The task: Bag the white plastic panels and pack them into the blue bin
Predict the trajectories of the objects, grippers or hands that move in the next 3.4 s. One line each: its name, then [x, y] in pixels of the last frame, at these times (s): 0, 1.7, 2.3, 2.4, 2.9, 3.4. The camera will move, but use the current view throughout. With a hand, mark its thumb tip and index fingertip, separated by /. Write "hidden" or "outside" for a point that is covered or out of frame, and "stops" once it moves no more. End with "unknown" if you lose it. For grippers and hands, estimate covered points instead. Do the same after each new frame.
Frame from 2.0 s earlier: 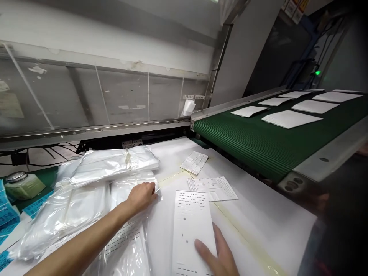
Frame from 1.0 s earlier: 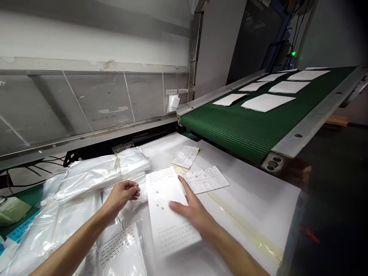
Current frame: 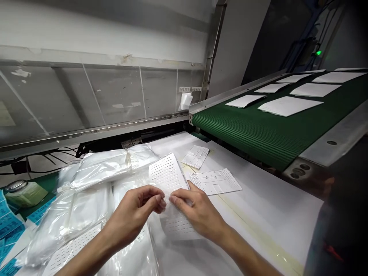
stack of white vented plastic panels: [173, 192] [165, 237] [193, 223] [194, 225] [195, 232] [197, 237]
clear plastic bag: [164, 222] [161, 229] [190, 216] [192, 219] [194, 224] [197, 233]
left hand: [162, 195]/[167, 199] [139, 189]/[146, 180] [159, 222]/[166, 198] [162, 224]/[170, 206] [177, 215]/[178, 203] [185, 227]/[185, 213]
right hand: [174, 195]/[168, 203] [185, 246]/[178, 229] [203, 237]/[204, 212] [202, 238]/[202, 215] [215, 214]/[208, 207] [222, 244]/[208, 210]

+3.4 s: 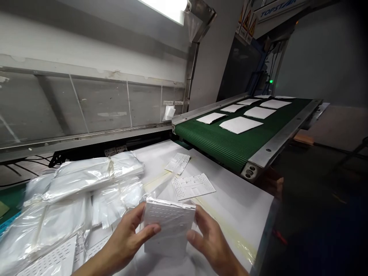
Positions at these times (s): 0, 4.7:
left hand: [159, 222]/[161, 211] [46, 215]/[82, 214]
right hand: [185, 228]/[178, 205] [188, 108]/[193, 108]

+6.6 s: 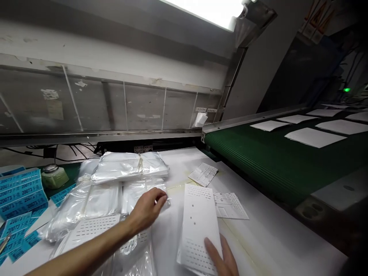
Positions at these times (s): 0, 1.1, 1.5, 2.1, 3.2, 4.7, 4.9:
white vented plastic panel: [200, 228] [195, 229] [186, 233] [180, 230] [170, 226] [177, 246] [177, 242]
white ribbed plastic panel: [198, 230] [194, 231] [186, 235] [183, 231] [165, 227] [195, 225] [196, 223]
clear plastic bag: [143, 195] [155, 200] [149, 201] [148, 201] [153, 194] [177, 201] [177, 210]
left hand: [167, 196]/[168, 199] [164, 193]/[160, 199] [159, 196]/[159, 196] [155, 184]/[154, 188] [161, 167]/[161, 171] [160, 201]/[161, 190] [153, 198]/[157, 187]
right hand: [211, 232]/[210, 228] [207, 234]/[205, 225] [204, 235]/[198, 224] [195, 224]/[199, 212] [173, 231]/[162, 218] unknown

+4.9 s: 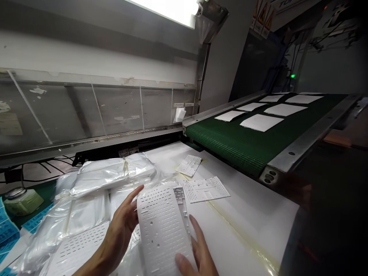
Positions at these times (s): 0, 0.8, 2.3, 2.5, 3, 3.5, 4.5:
white vented plastic panel: [164, 232] [182, 220] [189, 224] [187, 225] [186, 226] [183, 228] [184, 240]
white ribbed plastic panel: [181, 211] [182, 218] [189, 221] [187, 222] [187, 223] [184, 225] [185, 237]
clear plastic bag: [162, 203] [184, 191] [191, 197] [189, 197] [190, 202] [190, 197] [185, 211]
left hand: [136, 197]/[142, 186] [169, 207]/[166, 190] [177, 211]/[176, 191] [176, 212]/[176, 192] [181, 203]/[184, 193] [182, 214]/[183, 200] [177, 237]/[176, 223]
right hand: [180, 248]/[191, 219] [193, 213]/[205, 191] [221, 205]/[211, 191] [209, 205]/[211, 192] [203, 221]/[199, 211] [190, 232]/[191, 217] [196, 238]/[197, 212]

